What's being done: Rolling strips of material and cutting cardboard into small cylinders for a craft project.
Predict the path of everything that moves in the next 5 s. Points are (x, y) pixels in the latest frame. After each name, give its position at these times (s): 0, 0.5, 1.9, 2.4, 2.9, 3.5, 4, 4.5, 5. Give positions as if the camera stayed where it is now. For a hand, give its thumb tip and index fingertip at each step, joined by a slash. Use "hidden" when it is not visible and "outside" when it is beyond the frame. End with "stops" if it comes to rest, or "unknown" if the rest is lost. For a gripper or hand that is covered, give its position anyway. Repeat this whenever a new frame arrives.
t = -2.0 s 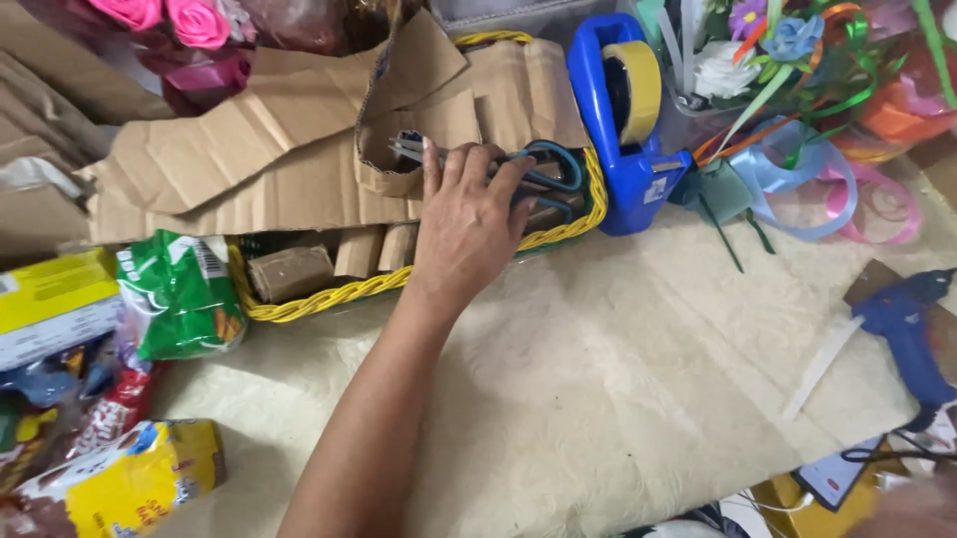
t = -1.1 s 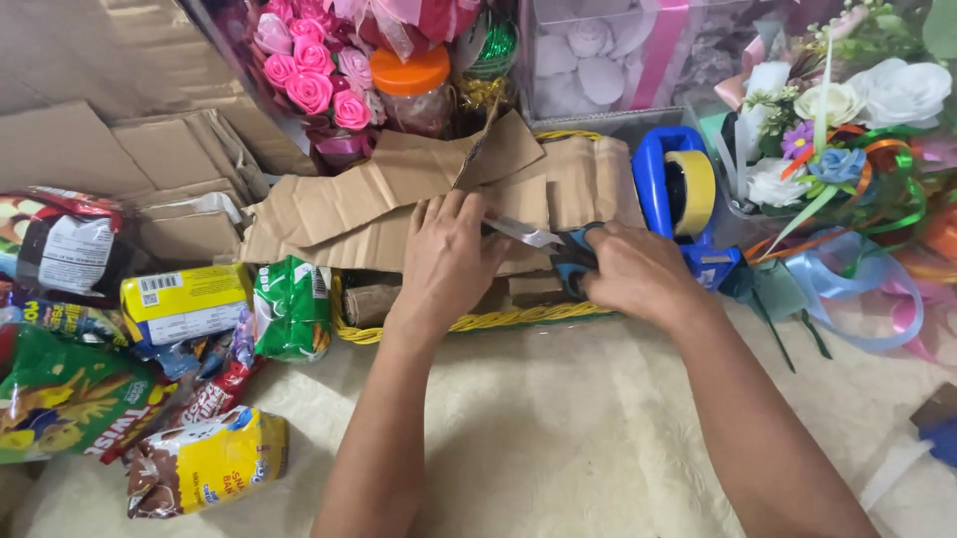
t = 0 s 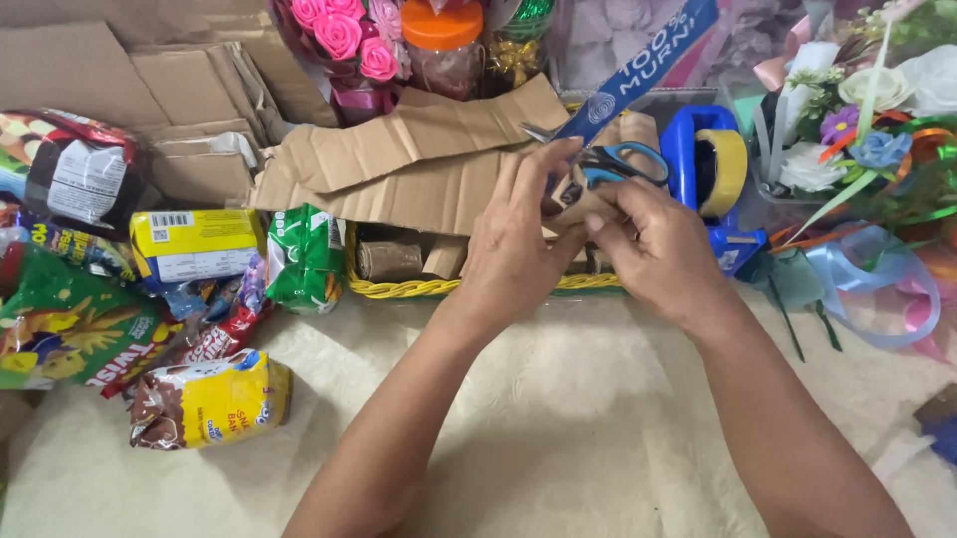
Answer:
cardboard strip with blue printed side: (595, 123) (493, 262) (528, 325) (528, 307) (531, 304) (531, 313) (539, 328) (539, 315) (541, 307)
left hand: (581, 234)/(580, 145) (504, 346)/(552, 296) (530, 370)/(538, 313) (551, 435)/(541, 428) (555, 437)/(538, 429) (546, 433)/(530, 421) (528, 415)/(534, 436) (541, 409)/(534, 418) (540, 401)/(527, 416)
right hand: (585, 220)/(586, 201) (578, 369)/(565, 354) (561, 434)/(568, 434) (569, 441)/(567, 446) (566, 440)/(563, 442) (568, 434)/(561, 434) (574, 424)/(571, 423) (570, 419)/(568, 420) (566, 410)/(575, 413)

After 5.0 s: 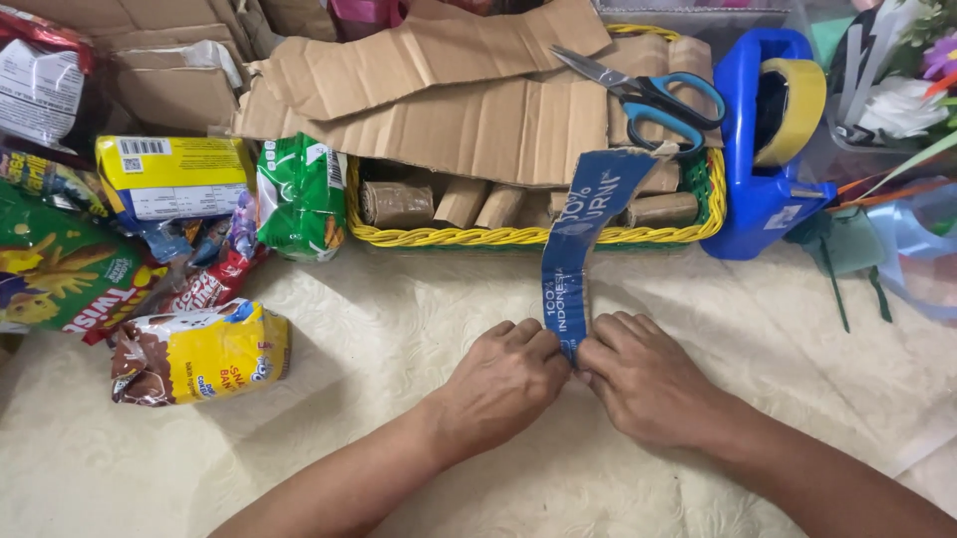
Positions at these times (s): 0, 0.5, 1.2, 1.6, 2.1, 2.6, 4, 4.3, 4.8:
cardboard strip with blue printed side: (565, 262) (564, 258) (563, 261) (574, 247) (581, 236) (593, 228) (551, 264) (541, 277) (544, 269)
left hand: (560, 363)/(545, 378) (558, 363)/(548, 372) (555, 351)/(551, 352) (555, 343)/(550, 351) (561, 343)/(550, 347) (566, 343)/(558, 325) (578, 366)/(569, 361) (579, 374)/(563, 379) (573, 360)/(558, 360)
right hand: (586, 372)/(595, 376) (586, 362)/(595, 370) (586, 339)/(593, 345) (585, 351)/(594, 354) (585, 342)/(596, 346) (584, 338)/(593, 338) (608, 336)/(607, 337) (600, 376)/(601, 371) (586, 347)/(593, 350)

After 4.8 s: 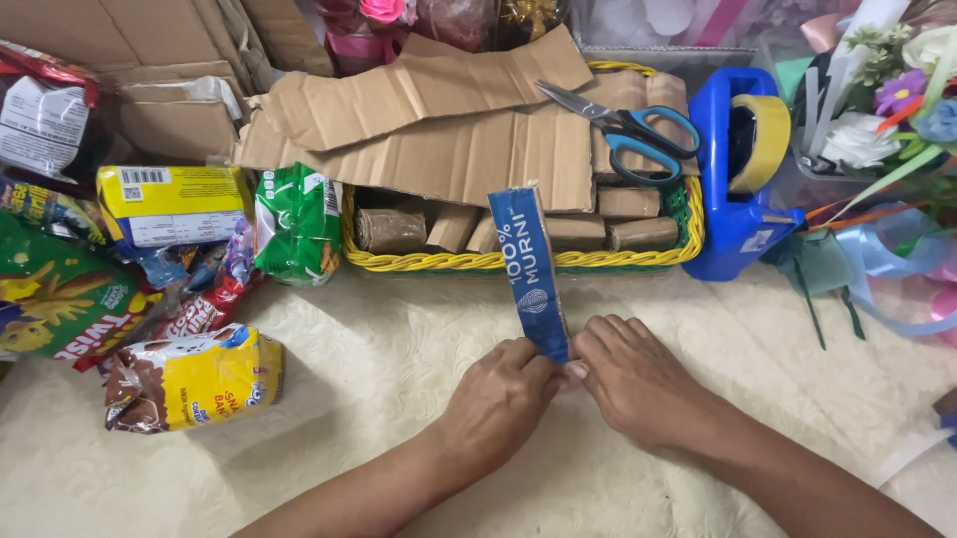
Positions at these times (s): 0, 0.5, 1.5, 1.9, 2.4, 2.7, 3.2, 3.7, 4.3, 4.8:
cardboard strip with blue printed side: (534, 291) (532, 295) (536, 319) (536, 323) (544, 324) (550, 323) (551, 320) (559, 332) (559, 330) (557, 323)
left hand: (563, 380)/(549, 379) (560, 391)/(545, 376) (562, 381)/(543, 377) (546, 373)/(538, 379) (561, 393)/(551, 344) (557, 394)/(552, 342) (562, 379)/(555, 342) (553, 376)/(558, 352) (562, 390)/(561, 312) (555, 356)/(539, 260)
right hand: (576, 367)/(582, 370) (576, 374)/(583, 354) (582, 361)/(591, 358) (577, 394)/(578, 361) (575, 404)/(587, 389) (574, 405)/(592, 393) (571, 395)/(585, 380) (578, 396)/(583, 386) (572, 377)/(557, 369) (570, 376)/(577, 357)

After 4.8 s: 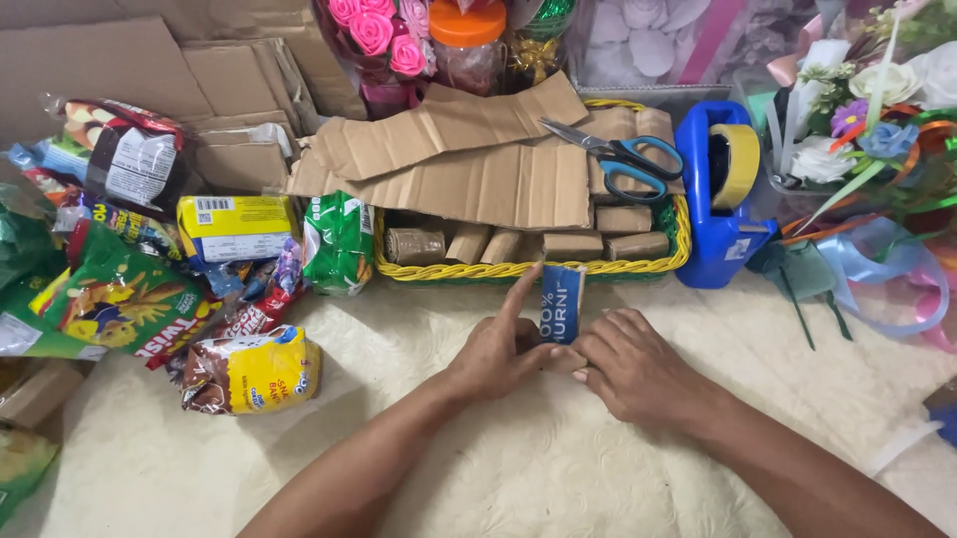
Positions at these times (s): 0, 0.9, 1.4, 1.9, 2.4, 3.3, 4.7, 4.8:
cardboard strip with blue printed side: (561, 323) (569, 342) (571, 341) (578, 357) (580, 348) stops
left hand: (558, 351)/(543, 268) (573, 372)/(559, 273) (565, 388)/(564, 347) (577, 396)/(567, 374) (570, 375)/(561, 344) (573, 368)/(572, 342) (568, 381)/(568, 326) (571, 377)/(531, 347)
right hand: (573, 371)/(580, 355) (579, 390)/(588, 375) (585, 378)/(591, 366) (595, 389)/(596, 370) (598, 351)/(599, 353) (591, 374)/(606, 360) (585, 372)/(598, 357) (581, 372)/(601, 355)

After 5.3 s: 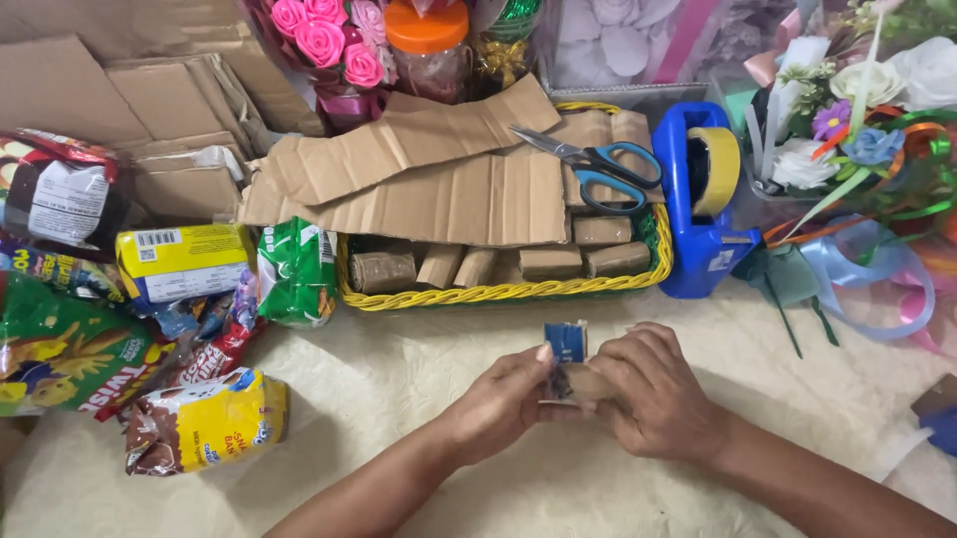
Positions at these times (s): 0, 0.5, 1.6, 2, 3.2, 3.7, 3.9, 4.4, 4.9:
cardboard strip with blue printed side: (571, 374) (572, 381) (580, 380) (581, 390) (572, 372) (577, 381) (577, 381) (592, 385) (593, 365)
left hand: (555, 361)/(586, 361) (553, 351)/(589, 350) (586, 400)/(588, 344) (590, 407)/(578, 319) (561, 351)/(576, 330) (566, 354)/(589, 362) (570, 354)/(588, 361) (584, 376)/(598, 369) (566, 366)/(591, 349)
right hand: (593, 397)/(591, 366) (581, 402)/(580, 371) (596, 398)/(590, 344) (599, 393)/(590, 370) (569, 395)/(575, 333) (574, 388)/(568, 348) (561, 403)/(557, 326) (566, 396)/(568, 371) (583, 388)/(569, 343)

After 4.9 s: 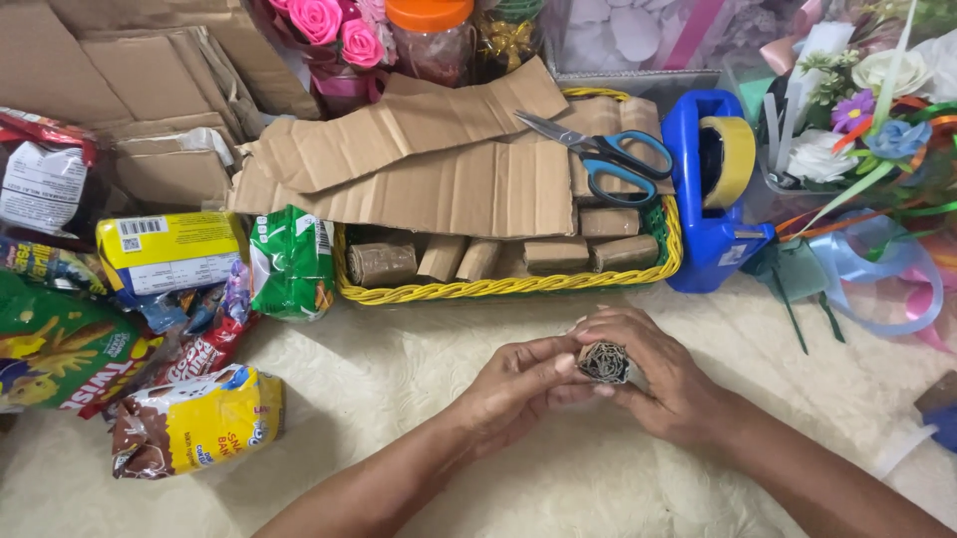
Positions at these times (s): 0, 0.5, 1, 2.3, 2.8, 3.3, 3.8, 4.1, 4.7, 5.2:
scissors with blue and black handles: (595, 148) (595, 148) (595, 148) (595, 148) (595, 148) (595, 148) (595, 148) (600, 145) (660, 332) (620, 361)
cardboard strip with blue printed side: (603, 363) (607, 385) (611, 380) (589, 366) (592, 368) (595, 372) (560, 338) (551, 328) (537, 321) (544, 326)
left hand: (576, 365)/(599, 346) (585, 393)/(596, 360) (560, 360)/(590, 350) (602, 402)/(590, 331) (586, 369)/(597, 313) (594, 382)/(592, 336) (565, 348)/(554, 299) (558, 339)/(550, 294) (543, 328)/(537, 285) (549, 338)/(544, 295)
right hand: (592, 387)/(578, 341) (598, 402)/(571, 364) (601, 398)/(578, 356) (602, 363)/(580, 314) (603, 366)/(583, 315) (606, 368)/(615, 282) (634, 191)/(629, 150) (617, 178)/(627, 153) (664, 387)/(690, 363) (624, 424)/(644, 376)

